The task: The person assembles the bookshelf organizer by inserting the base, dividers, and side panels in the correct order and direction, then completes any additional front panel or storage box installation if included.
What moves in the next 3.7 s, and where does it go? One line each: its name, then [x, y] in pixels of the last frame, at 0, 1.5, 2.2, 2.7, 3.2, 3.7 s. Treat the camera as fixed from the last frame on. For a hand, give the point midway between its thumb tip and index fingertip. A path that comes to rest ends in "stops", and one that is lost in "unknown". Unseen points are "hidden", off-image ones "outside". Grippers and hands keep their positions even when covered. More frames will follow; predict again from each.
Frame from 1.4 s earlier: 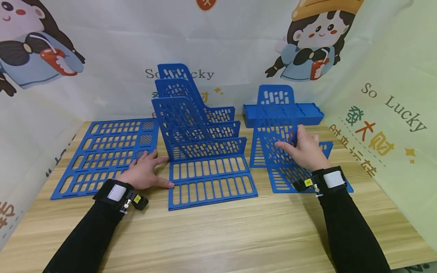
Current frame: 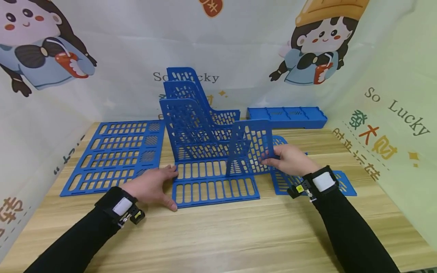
blue L-shaped divider panel: [251, 150] [192, 158] [193, 153] stops
blue L-shaped divider panel: [287, 178] [287, 178] [287, 178] [293, 171] [287, 161] [286, 168]
right hand: [254, 160] [202, 164] [260, 146] [290, 173] [282, 167] [278, 179]

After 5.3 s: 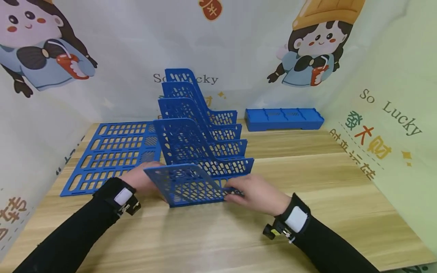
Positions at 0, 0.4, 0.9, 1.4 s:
blue L-shaped divider panel: [192, 150] [191, 145] [190, 151] [229, 168]
blue L-shaped divider panel: [193, 187] [195, 183] [191, 190] [236, 204]
blue organizer base with dividers: [206, 144] [207, 145] [210, 145] [246, 145]
right hand: [223, 189] [248, 170] [246, 165] [282, 140]

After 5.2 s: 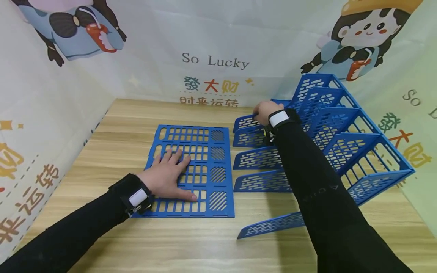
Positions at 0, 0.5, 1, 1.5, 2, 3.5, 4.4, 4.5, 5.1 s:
blue L-shaped divider panel: [281, 181] [280, 181] [280, 181] [281, 182] [280, 182] [284, 186] [278, 189] [279, 189] [276, 190]
blue L-shaped divider panel: [295, 220] [292, 219] [293, 219] [294, 219] [294, 219] [299, 222] [295, 232] [296, 232] [291, 233]
blue rectangular slotted back panel: [188, 168] [183, 143] [142, 88] [136, 166] [166, 195] [191, 178] stops
left hand: [193, 177] [187, 171] [91, 59] [131, 91] [180, 135] [184, 157] unknown
right hand: [246, 117] [246, 118] [245, 118] [245, 118] [245, 119] [245, 114] [236, 116] stops

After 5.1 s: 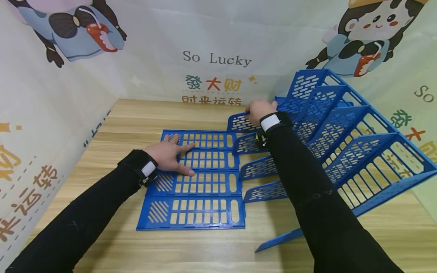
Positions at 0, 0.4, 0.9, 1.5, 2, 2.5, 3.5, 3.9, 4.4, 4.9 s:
blue L-shaped divider panel: [280, 190] [293, 188] [282, 189] [281, 189] [282, 189] [280, 188] [279, 184] [274, 185] [280, 185] [277, 187]
blue L-shaped divider panel: [296, 234] [311, 230] [305, 230] [306, 231] [310, 228] [306, 229] [306, 227] [303, 229] [309, 226] [305, 227]
right hand: [238, 117] [227, 133] [232, 133] [225, 132] [239, 166] [240, 146] [232, 132] [231, 129] [227, 143] [238, 150]

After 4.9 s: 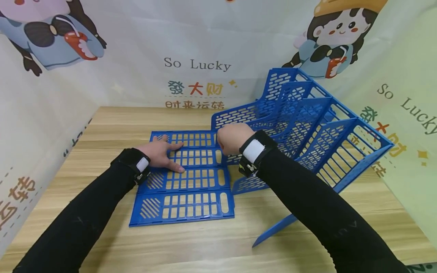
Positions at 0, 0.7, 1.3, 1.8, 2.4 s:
blue L-shaped divider panel: [260, 184] [261, 183] [304, 157] [301, 158] [292, 163]
blue L-shaped divider panel: [288, 221] [288, 222] [288, 217] [281, 213] [311, 191]
right hand: [222, 151] [217, 150] [234, 176] [226, 169] [236, 214]

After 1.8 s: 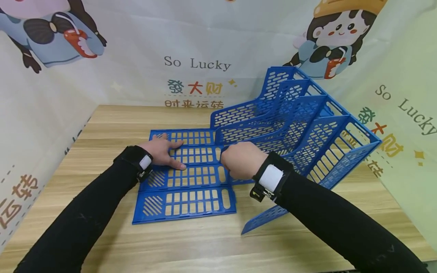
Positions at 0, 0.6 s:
blue L-shaped divider panel: [300, 158] [291, 163]
blue L-shaped divider panel: [280, 212] [310, 190]
right hand: [226, 168] [236, 212]

